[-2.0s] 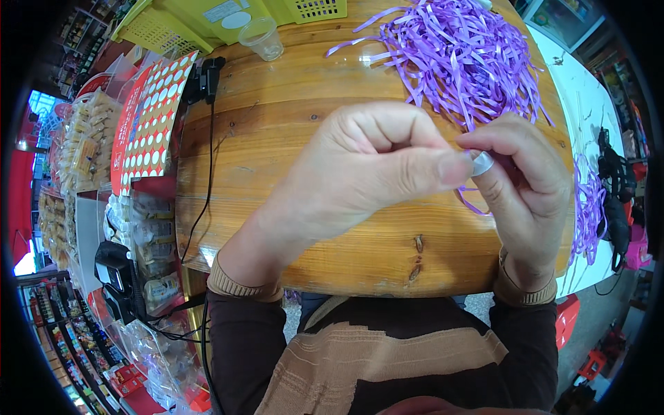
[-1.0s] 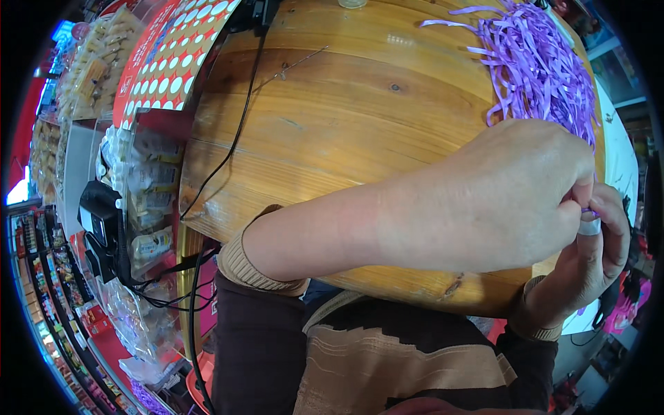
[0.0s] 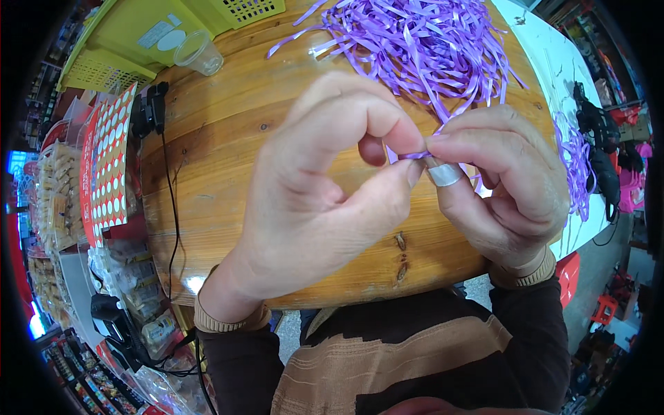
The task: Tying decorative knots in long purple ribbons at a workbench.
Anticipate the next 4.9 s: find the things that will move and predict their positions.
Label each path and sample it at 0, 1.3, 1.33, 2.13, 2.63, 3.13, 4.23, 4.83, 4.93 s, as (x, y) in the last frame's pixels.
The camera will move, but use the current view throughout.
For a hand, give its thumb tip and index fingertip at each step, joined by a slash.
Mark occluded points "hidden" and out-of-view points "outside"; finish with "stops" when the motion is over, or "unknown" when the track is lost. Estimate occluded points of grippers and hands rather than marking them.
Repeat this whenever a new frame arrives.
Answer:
knotted purple ribbon: (417, 157) (432, 167) (434, 166) (436, 183) (437, 181) (428, 179) (412, 188) (450, 224) (446, 218)
long thin metal needle: (178, 168) (178, 168) (178, 168) (215, 167) (235, 167) (247, 160) (223, 157) (224, 172) (224, 172)
left hand: (403, 165)/(405, 145) (399, 150)/(397, 132) (402, 150)/(400, 129) (229, 147)/(215, 125) (228, 186)/(225, 164) (235, 183)/(230, 177) (208, 162)/(208, 153) (377, 238)/(387, 233) (359, 246)/(370, 244)
right hand: (451, 163)/(438, 144) (455, 169)/(458, 155) (458, 169)/(461, 156) (466, 188)/(474, 174) (465, 179)/(470, 167) (445, 181)/(450, 170) (430, 185)/(430, 179) (622, 161)/(616, 147) (622, 166)/(617, 158)

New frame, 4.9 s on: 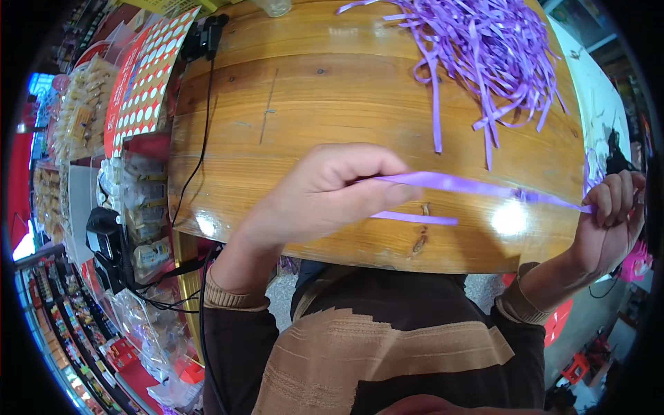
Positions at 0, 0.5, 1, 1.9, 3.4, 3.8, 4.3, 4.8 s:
knotted purple ribbon: (482, 189) (517, 212) (505, 204) (478, 158) (535, 147) (480, 150) (469, 146) (489, 152)
left hand: (398, 190)/(407, 194) (217, 203)/(220, 197) (173, 167)/(179, 173) (448, 148)/(442, 139) (466, 144)/(460, 152) (476, 153)/(472, 148) (471, 155)/(469, 144) (480, 148)/(484, 139)
right hand: (639, 199)/(636, 190) (639, 207)/(640, 195) (636, 217)/(636, 205) (473, 173)/(473, 141) (474, 157)/(473, 142) (484, 163)/(485, 147) (483, 166)/(486, 143) (493, 161)/(503, 148)

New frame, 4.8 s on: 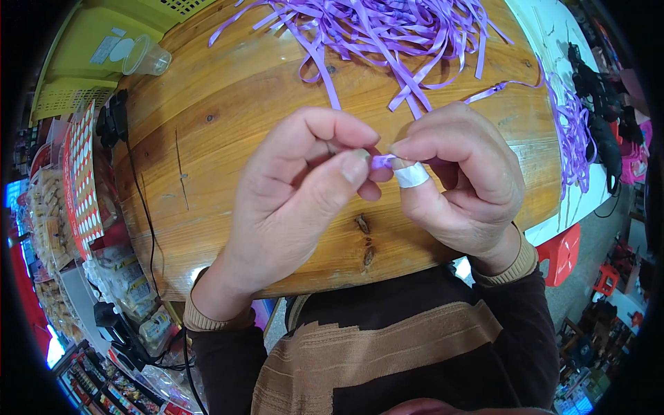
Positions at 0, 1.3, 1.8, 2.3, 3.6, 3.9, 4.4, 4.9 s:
knotted purple ribbon: (382, 162) (418, 192) (385, 180) (427, 134) (336, 206) (357, 191) (447, 190) (470, 196)
left hand: (361, 168)/(370, 146) (362, 212)/(362, 193) (139, 220)/(166, 225) (125, 142)/(123, 132) (69, 256)/(69, 237) (66, 262)/(64, 249) (75, 251)/(83, 244) (81, 240)/(95, 249)
right hand: (399, 165)/(401, 149) (391, 198)/(390, 192) (434, 192)/(422, 174) (523, 167)/(494, 132) (609, 163)/(605, 151) (605, 177)/(603, 144) (612, 184)/(611, 165) (631, 227)/(636, 208)

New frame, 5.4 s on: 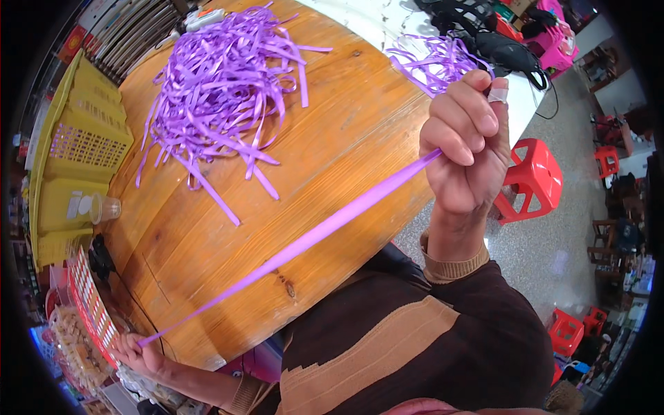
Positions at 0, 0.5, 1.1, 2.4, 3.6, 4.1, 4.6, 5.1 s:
knotted purple ribbon: (311, 237) (235, 266) (194, 246) (207, 289) (185, 243) (174, 249) (175, 273) (183, 296)
left hand: (107, 346)/(121, 353) (104, 265)/(116, 270) (89, 328)/(90, 321) (111, 382)/(106, 377) (125, 378)/(122, 373) (130, 376)/(128, 374) (119, 368)/(118, 364) (99, 340)/(98, 331)
right hand: (505, 91)/(488, 79) (290, 79)/(268, 80) (417, 41)/(410, 43) (472, 74)/(463, 72) (444, 35)/(449, 52) (396, 32)/(405, 47) (409, 29)/(420, 44) (346, 41)/(346, 50)

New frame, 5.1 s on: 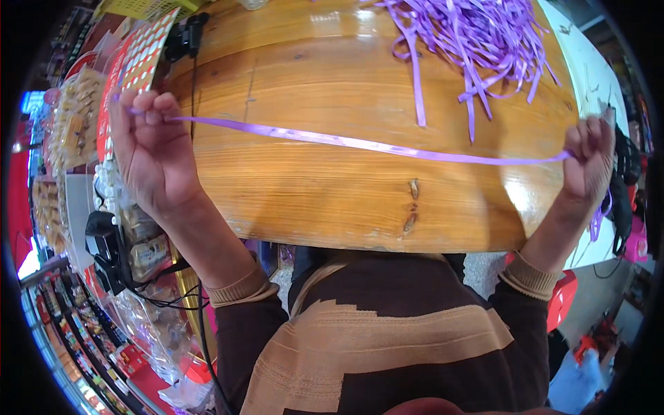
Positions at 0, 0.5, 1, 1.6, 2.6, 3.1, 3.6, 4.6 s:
knotted purple ribbon: (368, 145) (408, 150) (425, 142) (427, 141) (421, 144) (420, 148) (400, 128) (453, 122)
left hand: (114, 111)/(124, 97) (395, 103)/(401, 83) (406, 129)/(405, 102) (410, 150)/(412, 130) (414, 144)/(419, 129) (404, 157)/(416, 140) (406, 161)/(419, 142) (361, 105)/(367, 72)
right hand: (606, 119)/(603, 123) (423, 135)/(428, 110) (446, 139)/(439, 116) (438, 152)/(435, 135) (438, 161)/(434, 149) (441, 159)/(436, 148) (435, 167)/(432, 156) (545, 116)/(535, 106)

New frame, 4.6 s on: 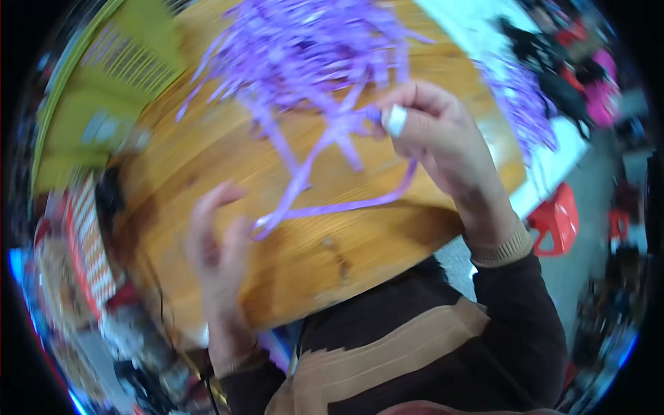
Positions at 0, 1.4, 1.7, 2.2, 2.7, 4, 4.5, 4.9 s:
knotted purple ribbon: (306, 192) (450, 51) (463, 55) hidden hidden hidden hidden hidden
long purple ribbon: (278, 143) (255, 138) (252, 149) (295, 256) (318, 234) (338, 257) (354, 239) (361, 261)
left hand: (240, 214)/(230, 185) (266, 160)/(257, 161) (264, 192)/(262, 200) (284, 324)/(272, 314) (165, 253)/(161, 260) (303, 199)/(286, 194) (241, 188)/(248, 192) (294, 202)/(297, 201)
right hand: (396, 115)/(385, 109) (465, 78)/(466, 76) (489, 66)/(488, 60) (357, 247)/(324, 175) (314, 151)/(292, 169) (327, 125)/(317, 128) (388, 74)/(389, 89) (313, 167)/(294, 143)

